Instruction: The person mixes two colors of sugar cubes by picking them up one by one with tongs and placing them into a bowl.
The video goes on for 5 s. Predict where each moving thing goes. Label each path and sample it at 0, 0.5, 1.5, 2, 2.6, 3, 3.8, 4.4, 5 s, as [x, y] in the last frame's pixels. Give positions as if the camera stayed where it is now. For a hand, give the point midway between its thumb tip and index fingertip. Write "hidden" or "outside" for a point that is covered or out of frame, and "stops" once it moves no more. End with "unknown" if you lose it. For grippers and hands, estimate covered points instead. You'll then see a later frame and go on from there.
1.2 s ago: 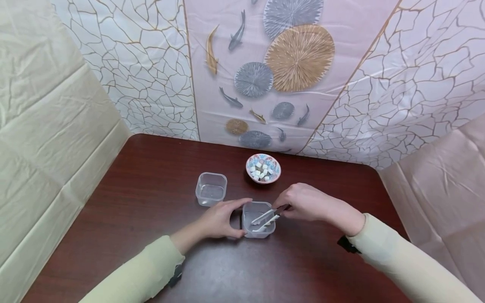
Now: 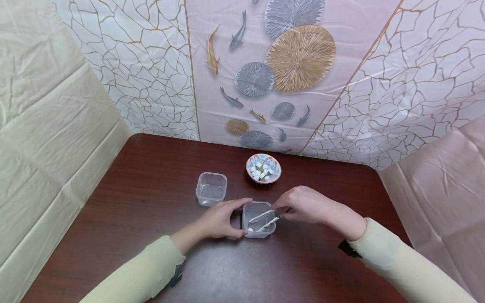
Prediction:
white-tipped tongs with dark handle: [272, 216] [270, 218] [287, 191] [281, 164] [279, 161] [281, 163] [290, 176] [303, 195] [295, 198]
white sugar cube: [250, 230] [250, 228] [263, 196] [260, 167] [260, 165] hidden hidden hidden hidden
left hand: [253, 214] [253, 214] [254, 215] [255, 215] [254, 215] [254, 215] [255, 213] [235, 209] [193, 196]
right hand: [282, 211] [279, 215] [299, 189] [293, 164] [290, 162] [293, 162] [304, 176] [315, 195] [305, 198]

